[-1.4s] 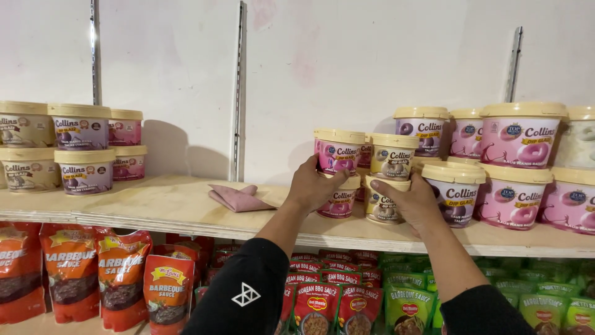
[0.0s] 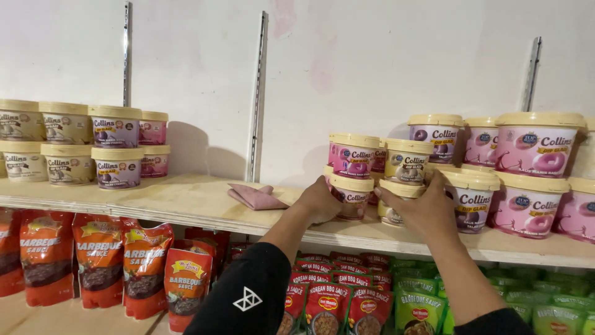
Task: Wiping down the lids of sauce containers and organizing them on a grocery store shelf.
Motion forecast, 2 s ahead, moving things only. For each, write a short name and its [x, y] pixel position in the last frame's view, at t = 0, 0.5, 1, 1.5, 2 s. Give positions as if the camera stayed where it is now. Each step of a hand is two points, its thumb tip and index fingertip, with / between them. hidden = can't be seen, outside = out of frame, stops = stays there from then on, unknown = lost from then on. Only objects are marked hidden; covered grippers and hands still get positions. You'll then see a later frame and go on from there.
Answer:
left hand: [372, 214]/[342, 188] [329, 222]/[316, 209] [291, 221]/[296, 209] [239, 220]/[244, 212] [194, 196]/[198, 180]
right hand: [374, 189]/[432, 173] [332, 211]/[336, 189] [294, 209]/[295, 191] [248, 203]/[253, 185] [208, 198]/[230, 182]

